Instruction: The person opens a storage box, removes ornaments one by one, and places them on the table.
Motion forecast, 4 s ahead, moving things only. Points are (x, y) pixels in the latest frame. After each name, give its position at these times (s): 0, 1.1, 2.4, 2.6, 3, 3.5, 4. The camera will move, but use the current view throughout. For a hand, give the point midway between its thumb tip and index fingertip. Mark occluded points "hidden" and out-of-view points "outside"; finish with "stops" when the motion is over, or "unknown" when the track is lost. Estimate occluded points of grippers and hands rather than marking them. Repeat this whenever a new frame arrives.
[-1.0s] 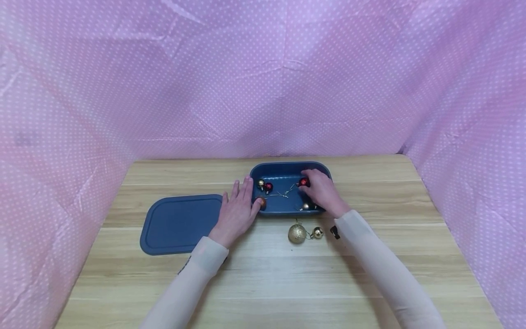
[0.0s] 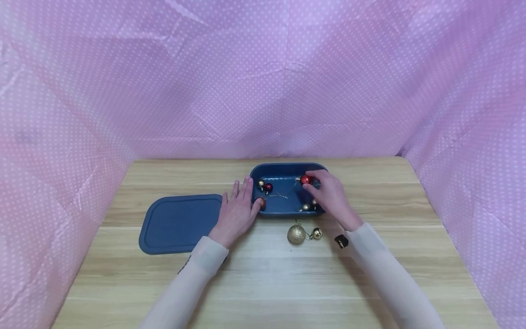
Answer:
shiny bright red ball ornament: (306, 180) (328, 195) (338, 216) (340, 218) (342, 222) (343, 223) (340, 226)
right hand: (304, 180) (329, 196) (340, 219) (341, 221) (343, 224) stops

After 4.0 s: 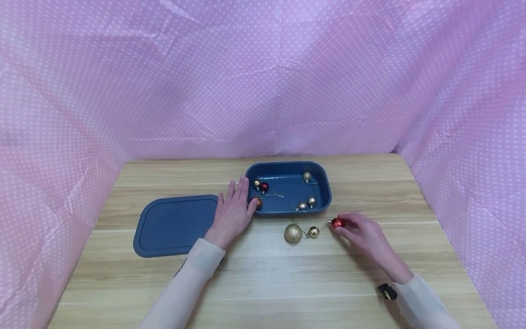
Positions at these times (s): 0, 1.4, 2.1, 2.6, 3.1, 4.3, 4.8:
shiny bright red ball ornament: (337, 224) (329, 231) stops
right hand: (338, 225) (336, 220) (329, 199) (296, 194) (269, 191) (251, 202) (252, 201)

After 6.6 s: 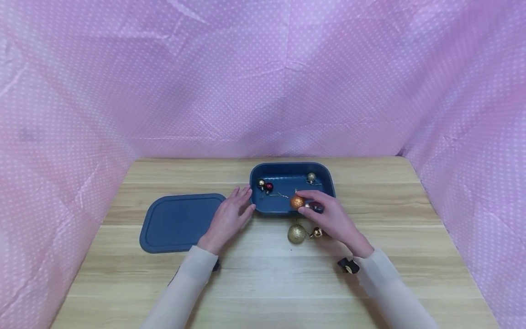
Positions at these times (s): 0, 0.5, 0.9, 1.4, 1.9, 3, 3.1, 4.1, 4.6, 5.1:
orange glitter ball ornament: (298, 202) (314, 204) (334, 207) (348, 217) (349, 226) stops
right hand: (296, 203) (314, 204) (334, 207) (350, 219) (350, 228) (354, 220) (356, 214) (331, 190) stops

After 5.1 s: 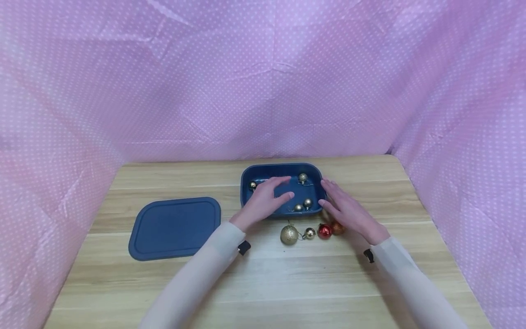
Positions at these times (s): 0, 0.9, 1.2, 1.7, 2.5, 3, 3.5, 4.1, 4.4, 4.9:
small matte champagne ball ornament: (298, 208) (298, 208) (298, 207) (299, 208) (293, 193) (281, 215) (276, 232) (273, 238) stops
left hand: (291, 186) (298, 201) (299, 207) (300, 210) (294, 193) (280, 217) (276, 235) stops

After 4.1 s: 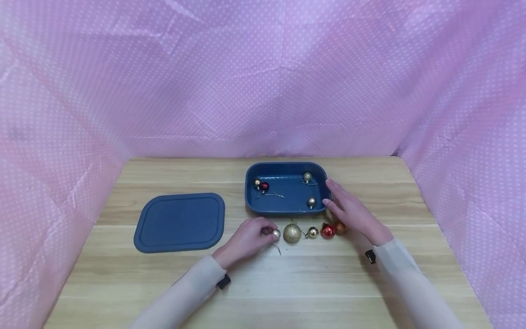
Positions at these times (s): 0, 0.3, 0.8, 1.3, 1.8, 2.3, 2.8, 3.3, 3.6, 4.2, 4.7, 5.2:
left hand: (276, 238) (276, 235) (277, 234) (270, 233) (265, 228) (259, 207) (253, 193) stops

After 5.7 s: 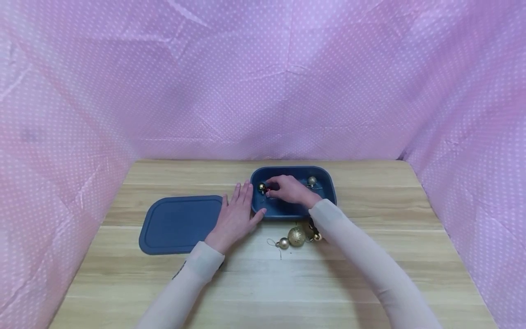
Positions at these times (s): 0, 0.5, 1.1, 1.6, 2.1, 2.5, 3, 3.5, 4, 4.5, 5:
small dark red ball ornament: (269, 189) (270, 190) (278, 184) (289, 180) (299, 181) (306, 185) (316, 191) (326, 194) (342, 197) (356, 200) (364, 208)
right hand: (264, 189) (266, 191) (274, 185) (286, 180) (298, 181) (306, 186) (315, 191) (326, 195) (342, 197) (358, 200) (365, 210)

